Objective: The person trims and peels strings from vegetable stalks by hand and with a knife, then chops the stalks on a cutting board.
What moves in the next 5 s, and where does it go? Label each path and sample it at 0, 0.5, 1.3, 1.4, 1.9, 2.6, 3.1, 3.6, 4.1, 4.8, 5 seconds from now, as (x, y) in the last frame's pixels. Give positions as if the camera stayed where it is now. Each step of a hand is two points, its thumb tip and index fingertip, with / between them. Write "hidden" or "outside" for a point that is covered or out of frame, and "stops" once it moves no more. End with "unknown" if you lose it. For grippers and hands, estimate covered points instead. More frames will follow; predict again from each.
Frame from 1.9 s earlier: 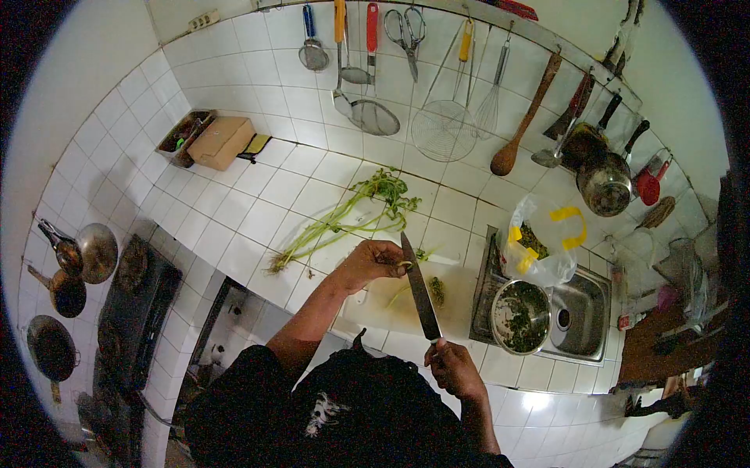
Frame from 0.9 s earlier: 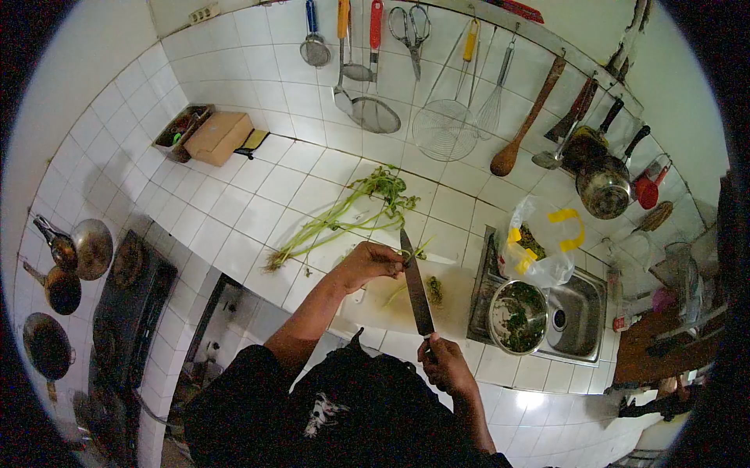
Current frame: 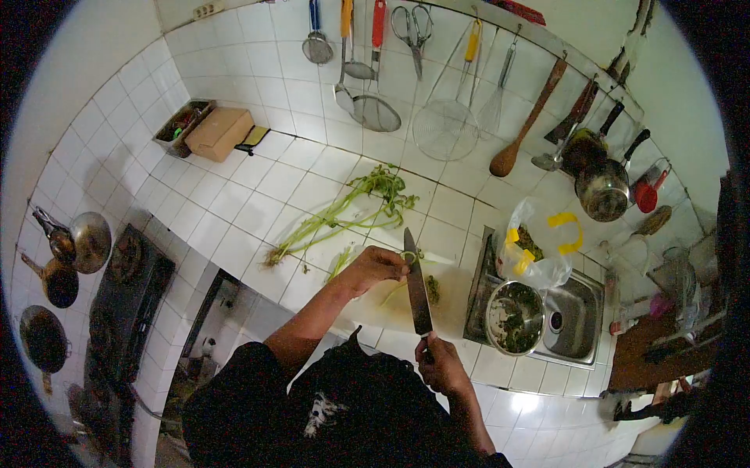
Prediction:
large kitchen knife: (418, 295) (416, 295) (414, 299) (412, 300) (413, 301) (409, 318) (432, 311) (443, 316) (440, 324) (444, 316) (438, 315)
short green stalk piece: (407, 257) (404, 258) (406, 267) (399, 267) (401, 269) (400, 280) (394, 283) (396, 289) (395, 294) (399, 282) (396, 284)
left hand: (401, 273)/(403, 272) (396, 273)/(397, 270) (403, 274)/(401, 277) (400, 268)/(397, 272) (405, 275)/(402, 278) (396, 277)/(396, 276) (401, 282)/(389, 280) (390, 298)/(382, 293) (386, 300)/(384, 294) (388, 287)/(387, 283) (383, 275)/(379, 267)
right hand: (434, 331)/(421, 357) (434, 334)/(423, 360) (429, 336)/(418, 365) (427, 337)/(417, 365) (428, 336)/(418, 362) (425, 346)/(418, 369) (445, 336)/(437, 362) (453, 342)/(446, 363) (451, 352)/(443, 373) (454, 341)/(445, 362) (448, 340)/(442, 363)

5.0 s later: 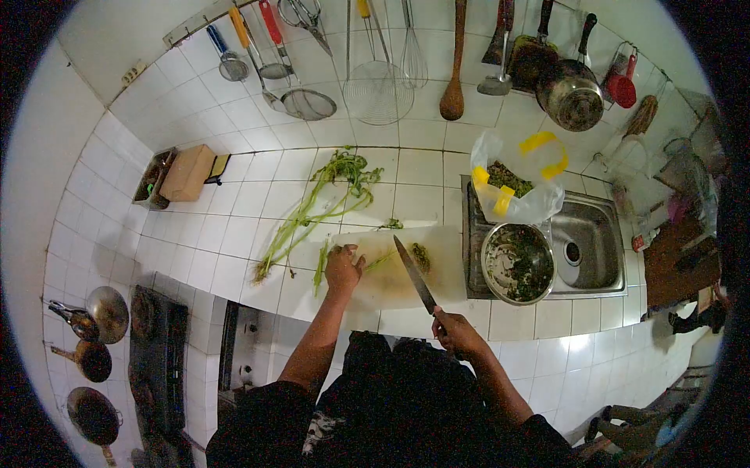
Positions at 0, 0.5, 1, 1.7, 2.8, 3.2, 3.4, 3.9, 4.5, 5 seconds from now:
large kitchen knife: (420, 283) (426, 287) (413, 276) (405, 269) (402, 278) (399, 279) (399, 277) (400, 283) (393, 290) (396, 288)
left hand: (362, 258)/(355, 250) (358, 249)/(356, 246) (378, 256)/(383, 258) (370, 251)/(380, 258) (372, 261)/(378, 263) (367, 259)/(375, 267) (370, 258)/(372, 263) (371, 262)/(370, 264) (366, 270)/(364, 269) (370, 270)/(369, 267)
right hand: (437, 307)/(439, 334) (440, 314)/(439, 337) (436, 312)/(433, 340) (434, 310)/(428, 339) (434, 317)/(431, 348) (431, 315)/(430, 348) (430, 317)/(430, 347) stops

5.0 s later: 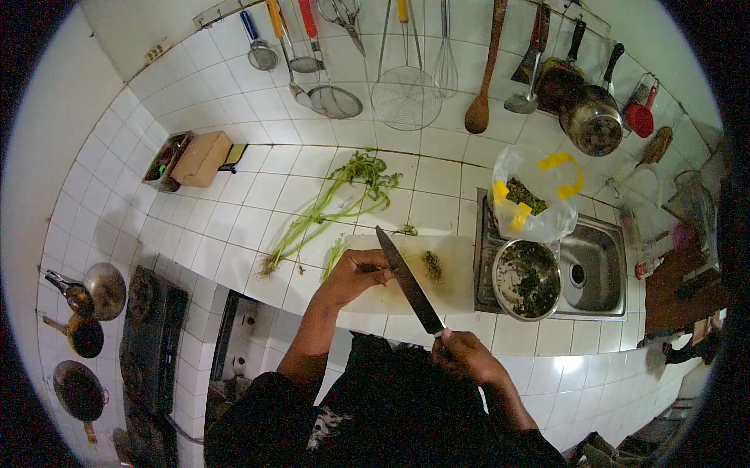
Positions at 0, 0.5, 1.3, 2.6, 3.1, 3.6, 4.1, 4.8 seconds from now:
large kitchen knife: (415, 294) (423, 288) (417, 292) (427, 280) (426, 283) (419, 288) (411, 306) (447, 293)
short green stalk piece: (388, 268) (398, 264) (400, 266) (417, 258) (415, 259) (409, 269) (396, 250) (392, 266)
left hand: (390, 274)/(389, 271) (395, 269)/(392, 274) (396, 272)/(394, 267) (405, 274)/(406, 274) (407, 278)/(408, 276) (402, 282)/(401, 278) (393, 258)/(391, 242) (388, 274)/(384, 263)
right hand: (444, 330)/(439, 360) (450, 325)/(445, 355) (444, 329)/(439, 357) (456, 316)/(448, 349) (454, 321)/(448, 352) (448, 325)/(443, 355) (436, 331)/(435, 359) (466, 325)/(461, 350)

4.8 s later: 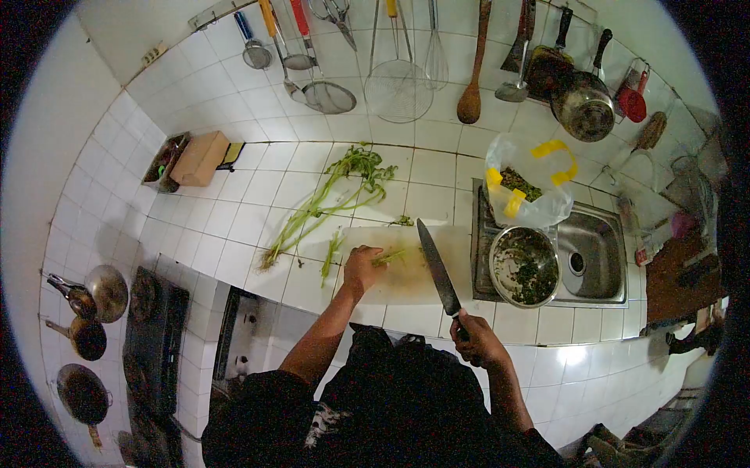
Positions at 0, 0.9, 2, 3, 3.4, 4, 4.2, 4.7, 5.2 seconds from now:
large kitchen knife: (442, 278) (441, 290) (420, 280) (393, 258) (384, 260) (367, 245) (368, 232) (377, 230) (403, 229)
short green stalk piece: (389, 256) (387, 249) (332, 250) hidden hidden hidden hidden hidden hidden
single long leafy celery stalk: (328, 212) (328, 212) (328, 212) (328, 212) (328, 212) (317, 213) (343, 211) (389, 224) (408, 215)
left hand: (384, 264)/(381, 253) (376, 260)/(372, 257) (334, 264)/(323, 257) (313, 227)/(310, 224) (279, 196)/(279, 195) (288, 206)/(292, 200) (312, 216)/(318, 210) (352, 229)/(353, 225) (313, 210)/(307, 203)
right hand: (462, 310)/(459, 335) (462, 319)/(458, 344) (440, 305)/(438, 332) (405, 281)/(404, 308) (393, 288)/(395, 309) (378, 273)/(383, 292) (365, 269)/(370, 278) (367, 274)/(372, 279) (387, 277)/(388, 281)

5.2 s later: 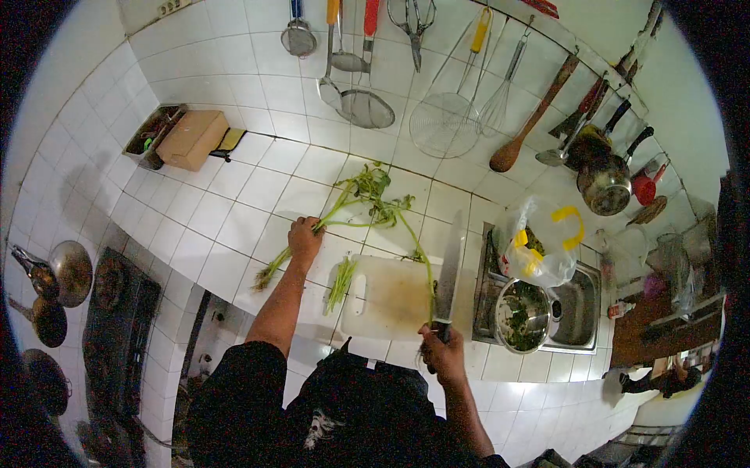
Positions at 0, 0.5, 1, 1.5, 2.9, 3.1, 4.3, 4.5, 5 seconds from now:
large kitchen knife: (446, 284) (501, 278) (477, 273) (452, 217) (424, 268) (402, 282) (431, 345) (430, 349) (423, 344)
single long leafy celery stalk: (422, 252) (468, 254) (445, 257) (427, 219) (362, 280) (354, 286) (330, 286) (327, 290) (317, 302)
left hand: (324, 229)/(318, 221) (309, 226)/(302, 220) (308, 287)/(297, 275) (305, 274)/(303, 273) (341, 278)/(341, 271) (358, 300)/(359, 283) (414, 321)/(420, 308) (414, 318)/(412, 311) (402, 311)/(406, 305)
right hand: (426, 330)/(423, 333) (460, 345)/(462, 344) (444, 338)/(445, 339) (431, 282)/(432, 287) (423, 319)/(425, 328) (407, 318)/(410, 328) (432, 358)/(429, 367) stops

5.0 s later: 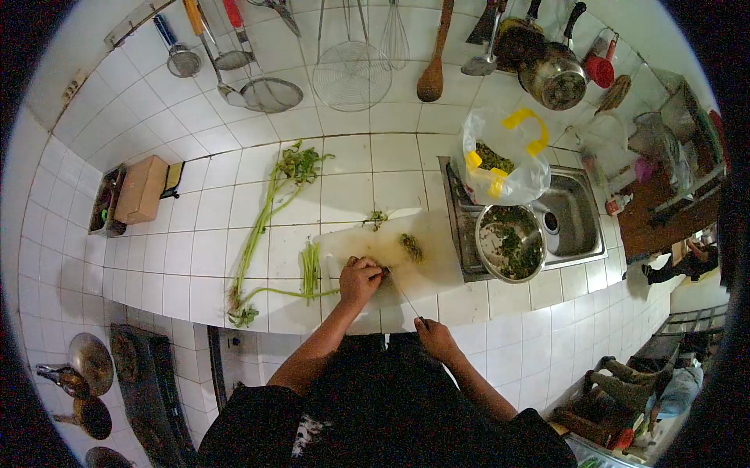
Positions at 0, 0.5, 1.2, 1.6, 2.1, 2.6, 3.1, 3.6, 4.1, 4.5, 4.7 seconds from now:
large kitchen knife: (410, 304) (411, 303) (407, 299) (402, 291) (403, 297) (402, 297) (396, 289) (409, 290) (397, 295) (412, 286) (414, 296)
right hand: (417, 319)/(422, 330) (415, 320)/(421, 325) (414, 314)/(422, 323) (411, 304)/(417, 312) (414, 314)/(420, 325) (411, 312)/(416, 322) (407, 310)/(415, 318) (418, 305)/(425, 317) (405, 309)/(411, 319) (424, 304)/(429, 316) (420, 310)/(427, 321)

